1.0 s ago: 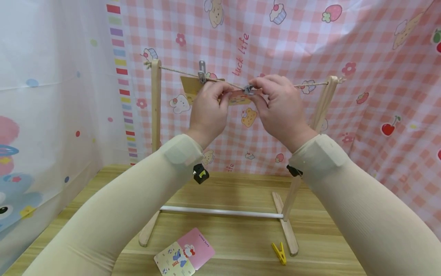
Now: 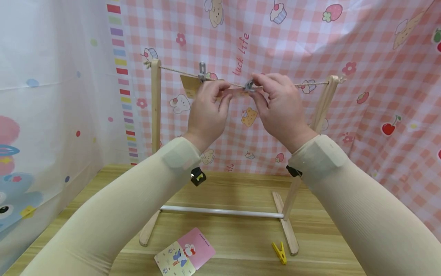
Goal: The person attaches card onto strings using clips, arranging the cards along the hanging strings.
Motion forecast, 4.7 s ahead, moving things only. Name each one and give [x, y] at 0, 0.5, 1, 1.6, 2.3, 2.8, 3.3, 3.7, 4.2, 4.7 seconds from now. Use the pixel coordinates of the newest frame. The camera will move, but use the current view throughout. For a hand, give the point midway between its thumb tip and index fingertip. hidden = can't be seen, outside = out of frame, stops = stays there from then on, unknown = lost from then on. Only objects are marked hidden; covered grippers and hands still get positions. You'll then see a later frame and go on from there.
pink and yellow rabbit card: [238, 92] [237, 88] [246, 108] stops
gray clip: [249, 86] [250, 79] [250, 74] stops
pink and yellow rabbit card: [184, 253] [184, 253] [184, 253] [184, 253] [189, 255] [193, 255] [193, 255] [193, 254] [193, 255] [189, 255]
yellow clip: [280, 252] [280, 252] [280, 252] [280, 252] [279, 252] [277, 250] [277, 249] [276, 248] stops
left hand: [229, 92] [226, 95] [224, 119] [218, 167] [199, 246] [194, 253] [194, 254] [194, 253] [200, 248] [194, 239]
right hand: [248, 85] [249, 79] [252, 89] [261, 158] [270, 242] [271, 245] [271, 245] [271, 245] stops

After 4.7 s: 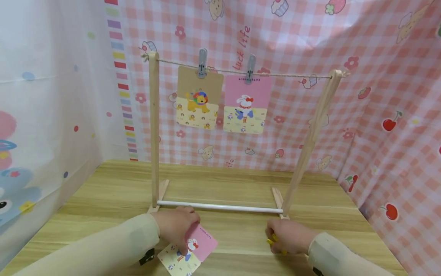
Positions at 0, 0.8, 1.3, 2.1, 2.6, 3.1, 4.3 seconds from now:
pink and yellow rabbit card: [189, 251] [191, 250] [191, 251] [193, 251] [196, 249] [196, 251] [206, 236]
yellow clip: [273, 242] [271, 239] [271, 239] [270, 238] [270, 239] [270, 238] [268, 229]
left hand: [194, 235] [194, 234] [194, 232] [195, 234] [197, 232] [197, 233] [206, 211]
right hand: [267, 239] [265, 238] [265, 238] [263, 238] [263, 238] [264, 238] [263, 229]

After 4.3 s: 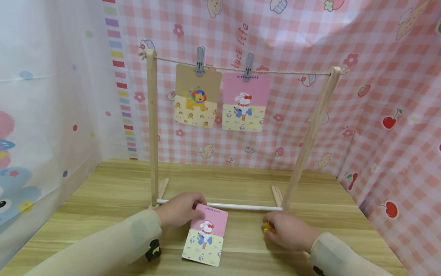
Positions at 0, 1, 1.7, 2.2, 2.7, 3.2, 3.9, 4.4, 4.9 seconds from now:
pink and yellow rabbit card: [205, 235] [222, 210] [239, 180] [253, 163] [258, 151] [265, 140] [280, 119] [287, 104] [291, 96]
yellow clip: [267, 227] [272, 201] [280, 178] [284, 164] [289, 153] [298, 139] [314, 104] [314, 75] [310, 71]
left hand: [205, 209] [219, 195] [234, 174] [243, 162] [249, 149] [255, 138] [267, 119] [274, 104] [277, 98]
right hand: [262, 227] [267, 200] [275, 179] [280, 165] [285, 153] [295, 141] [311, 107] [309, 78] [306, 73]

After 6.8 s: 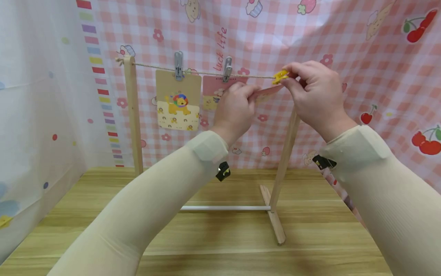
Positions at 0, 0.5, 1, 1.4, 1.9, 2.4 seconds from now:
pink and yellow rabbit card: [267, 92] [265, 92] [265, 91] [265, 89] [264, 87] [260, 83]
left hand: [257, 94] [257, 93] [258, 93] [258, 92] [254, 91] [248, 93]
right hand: [277, 78] [275, 85] [274, 87] [273, 87] [276, 81] [278, 73]

